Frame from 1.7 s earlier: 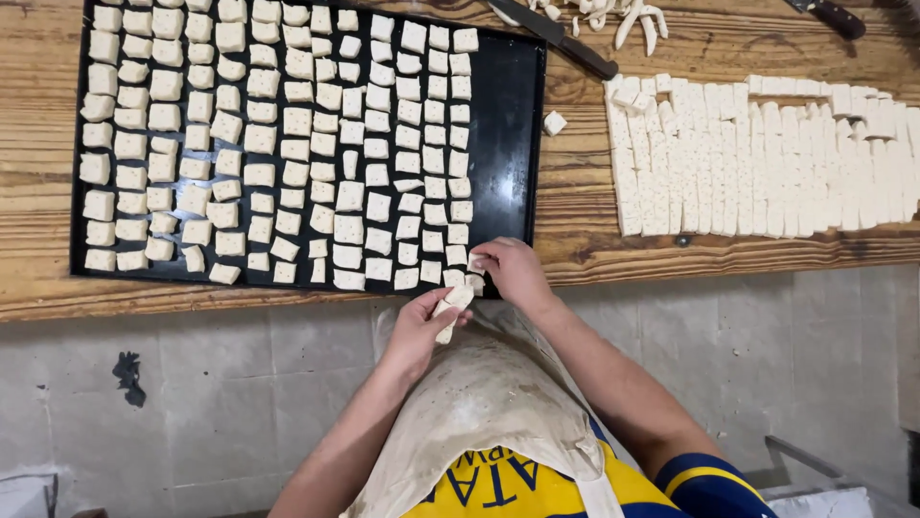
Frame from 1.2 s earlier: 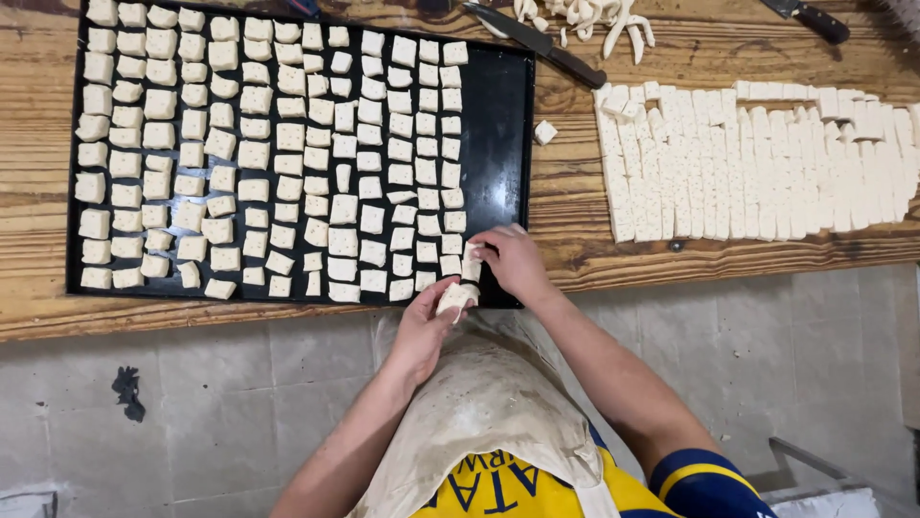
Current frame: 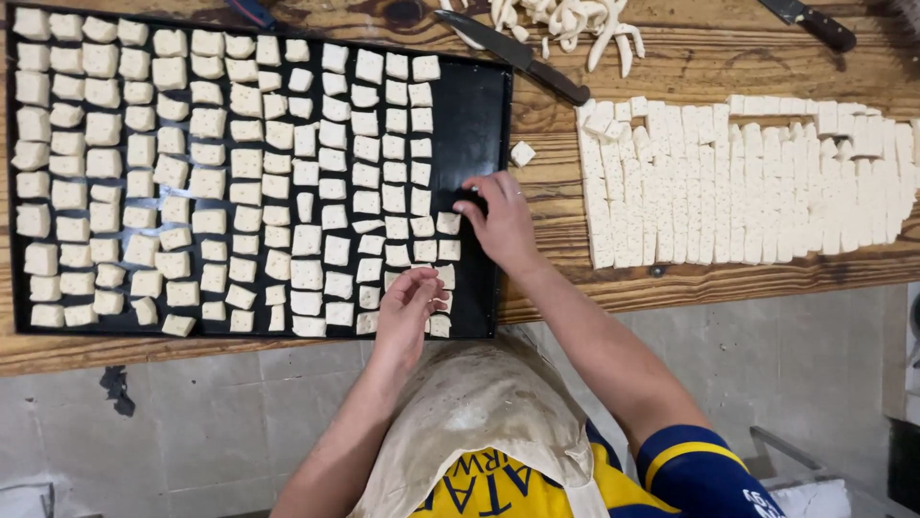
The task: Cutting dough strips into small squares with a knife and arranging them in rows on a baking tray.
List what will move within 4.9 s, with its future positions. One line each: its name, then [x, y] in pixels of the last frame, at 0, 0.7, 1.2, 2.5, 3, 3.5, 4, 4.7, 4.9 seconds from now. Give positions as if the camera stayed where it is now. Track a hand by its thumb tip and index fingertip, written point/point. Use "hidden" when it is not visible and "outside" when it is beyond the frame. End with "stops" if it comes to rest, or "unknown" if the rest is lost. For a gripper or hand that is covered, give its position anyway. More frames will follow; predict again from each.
small dough square: [598, 124] [603, 126] [530, 177] [450, 193] stops
small dough square: [614, 131] [619, 131] [505, 195] [456, 164] [440, 157] [444, 145] stops
scored dough strip: [589, 152] [589, 152] [589, 152] [589, 152] [589, 152] [589, 152] [589, 152] [597, 133] [606, 137]
left hand: [433, 282]/[436, 272] [581, 189]/[579, 171] [531, 194]/[514, 187] [421, 246]/[414, 234] [432, 205]/[418, 179] [440, 227]/[437, 212] [515, 218]/[518, 205] [607, 166]/[601, 143] [622, 157]/[605, 120]
right hand: [455, 204]/[465, 187] [597, 139]/[605, 113] [528, 181]/[526, 165] [460, 161]/[461, 144] [441, 153]/[436, 141] [440, 148]/[437, 123] [603, 126]/[611, 97] [602, 120]/[613, 93] [619, 113]/[625, 76]

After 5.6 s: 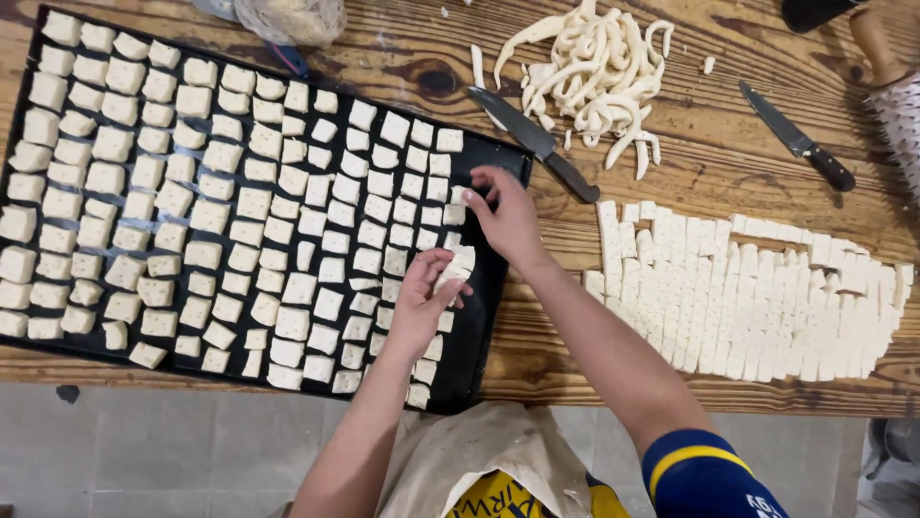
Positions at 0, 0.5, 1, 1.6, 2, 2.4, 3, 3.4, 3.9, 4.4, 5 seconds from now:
scored dough strip: [456, 270] [443, 241] [439, 236] [463, 315] [443, 403] [448, 402] [448, 402] [448, 402] hidden hidden hidden
scored dough strip: [594, 286] [594, 286] [594, 286] [594, 286] [594, 286] [594, 286] [618, 332] [491, 410] [439, 412] [438, 390] [456, 362]
left hand: [456, 281]/[448, 256] [442, 241]/[448, 217] [443, 232]/[434, 219] [459, 327]/[450, 302] [426, 335]/[432, 321] [468, 381]/[475, 368] [602, 364]/[602, 343] [502, 414]/[503, 394] [450, 421]/[446, 398] [440, 399]/[439, 377] [453, 377]/[448, 357]
right hand: [466, 193]/[473, 174] [465, 174]/[463, 157] [484, 159]/[481, 148] [457, 316]/[459, 300] [444, 400]/[441, 383] [581, 303]/[602, 268] [619, 343]/[632, 313] [538, 351]/[538, 332] [453, 398]/[446, 378] [454, 369]/[447, 353] [471, 349]/[465, 342]

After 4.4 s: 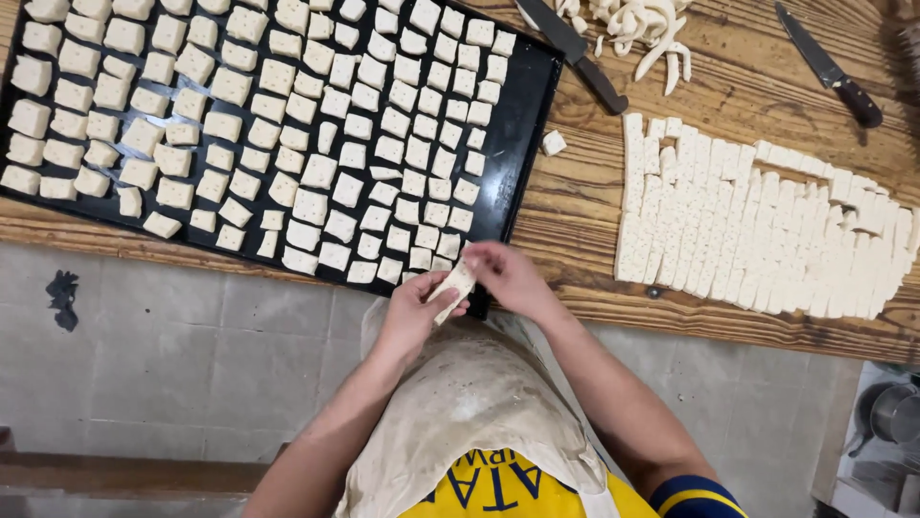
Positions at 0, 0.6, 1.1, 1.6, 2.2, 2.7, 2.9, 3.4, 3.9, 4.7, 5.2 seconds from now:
scored dough strip: [451, 289] [470, 263] [479, 223] [486, 203] [486, 211] [486, 211] [486, 211] [486, 211] hidden hidden hidden
long scored dough strip: [634, 161] [634, 161] [634, 161] [634, 161] [634, 161] [652, 151] [666, 166] [570, 203] [457, 185] [484, 184] [489, 146]
left hand: [456, 290]/[454, 273] [469, 269]/[464, 252] [480, 224]/[468, 214] [505, 249]/[500, 209] [560, 226]/[563, 203] [642, 201]/[637, 177] [668, 216]/[658, 161] [581, 207]/[585, 203] [484, 181]/[467, 171] [488, 185]/[485, 168] [486, 154]/[479, 140]
right hand: [471, 260]/[464, 245] [488, 242]/[482, 234] [496, 193]/[496, 187] [501, 189]/[498, 179] [636, 146]/[637, 110] [668, 141]/[677, 103] [695, 138]/[706, 104] [592, 163]/[589, 148] [512, 157]/[512, 140] [509, 126]/[512, 117] [514, 102]/[512, 94]

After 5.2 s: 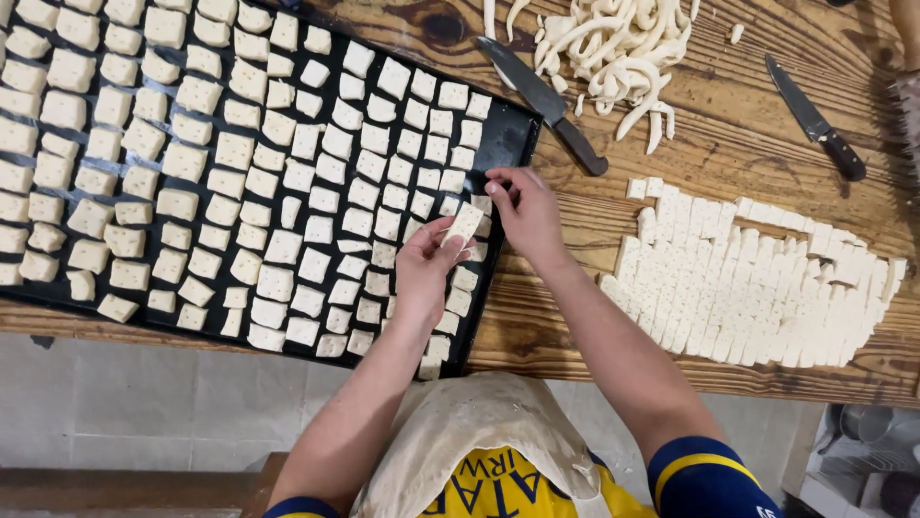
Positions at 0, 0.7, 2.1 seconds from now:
long scored dough strip: [463, 227] [501, 157] [500, 112]
left hand: [459, 239]/[453, 220] [499, 247]/[470, 216] [456, 242]/[440, 227]
right hand: [489, 185]/[488, 176] [501, 157]/[506, 148] [528, 132]/[531, 129]

